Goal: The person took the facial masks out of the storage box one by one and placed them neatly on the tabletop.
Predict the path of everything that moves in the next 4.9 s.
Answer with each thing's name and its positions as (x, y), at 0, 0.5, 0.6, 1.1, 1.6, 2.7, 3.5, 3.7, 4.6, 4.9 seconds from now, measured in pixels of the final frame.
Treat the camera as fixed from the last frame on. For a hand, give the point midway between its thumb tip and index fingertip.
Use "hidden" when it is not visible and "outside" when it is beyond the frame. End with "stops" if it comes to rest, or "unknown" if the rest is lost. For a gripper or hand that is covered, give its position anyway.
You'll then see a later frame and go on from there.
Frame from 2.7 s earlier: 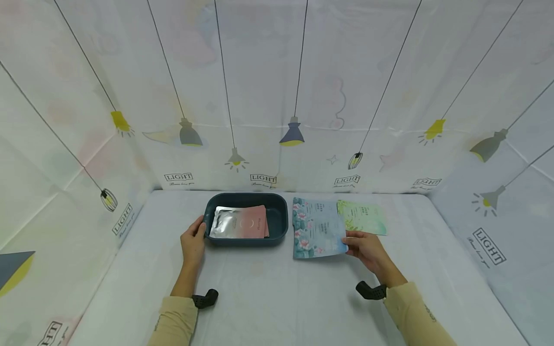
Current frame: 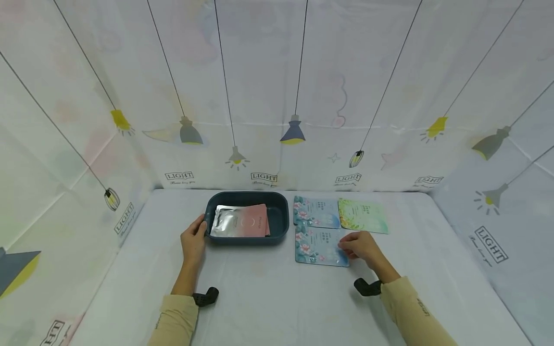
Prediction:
right hand: (345, 243) (338, 237) (336, 235) (328, 223) (323, 213) (296, 200) (269, 213) (270, 220) (265, 217) (266, 212)

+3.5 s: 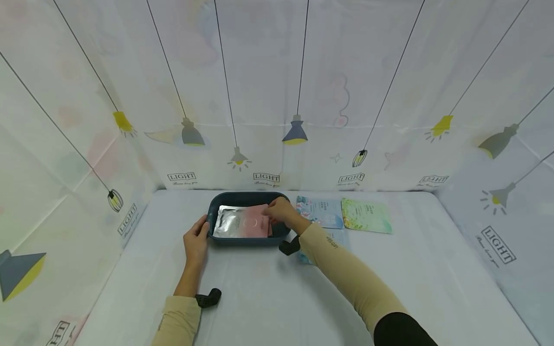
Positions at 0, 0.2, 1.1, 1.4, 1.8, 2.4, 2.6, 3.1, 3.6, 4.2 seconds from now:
pink and silver mask packet: (241, 221) (241, 221) (240, 221) (241, 217) (252, 212) (262, 204) (265, 202) (280, 197) (298, 196) (325, 205)
right hand: (272, 213) (273, 220) (267, 217) (268, 212) (277, 204) (289, 194) (293, 193) (308, 189) (328, 189) (354, 199)

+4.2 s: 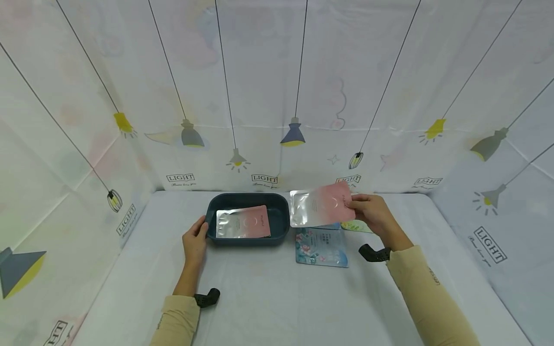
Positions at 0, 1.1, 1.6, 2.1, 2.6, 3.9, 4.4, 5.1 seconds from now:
pink and silver mask packet: (322, 206) (355, 233) (369, 242) (375, 249) stops
right hand: (351, 200) (386, 227) (399, 237) (401, 246) (405, 251) (369, 222) (342, 208) (310, 198)

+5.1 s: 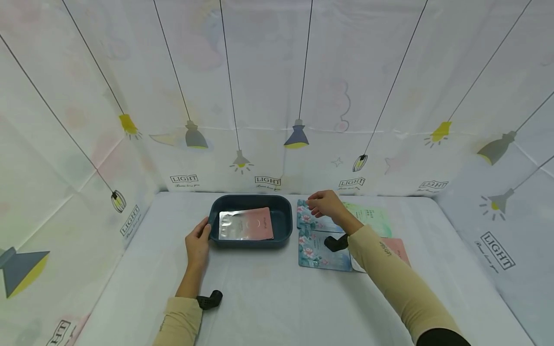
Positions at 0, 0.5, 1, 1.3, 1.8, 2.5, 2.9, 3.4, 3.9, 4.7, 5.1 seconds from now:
pink and silver mask packet: (246, 224) (246, 224) (246, 224) (245, 225) (245, 224) (242, 225) (241, 224) (241, 221) (251, 216) (266, 212) (273, 213)
right hand: (313, 200) (291, 201) (275, 211) (273, 222) (272, 227) (272, 224) (274, 221) (269, 215) (278, 209) (296, 207) (305, 207)

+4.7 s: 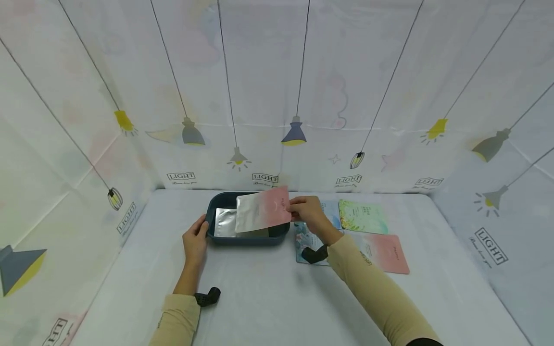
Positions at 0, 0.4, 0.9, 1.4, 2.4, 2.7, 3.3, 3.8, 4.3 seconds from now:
pink and silver mask packet: (263, 210) (271, 210) (285, 216) (299, 222) (325, 247) (326, 256) (327, 269) (327, 285) (326, 287)
right hand: (293, 204) (302, 205) (318, 213) (332, 222) (357, 245) (358, 252) (357, 267) (358, 283) (359, 288)

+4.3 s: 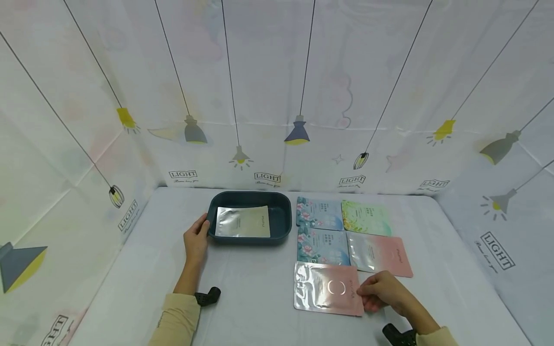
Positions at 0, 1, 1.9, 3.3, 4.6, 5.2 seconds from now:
right hand: (361, 291) (358, 256) (336, 227) (289, 205) (272, 223) (269, 216)

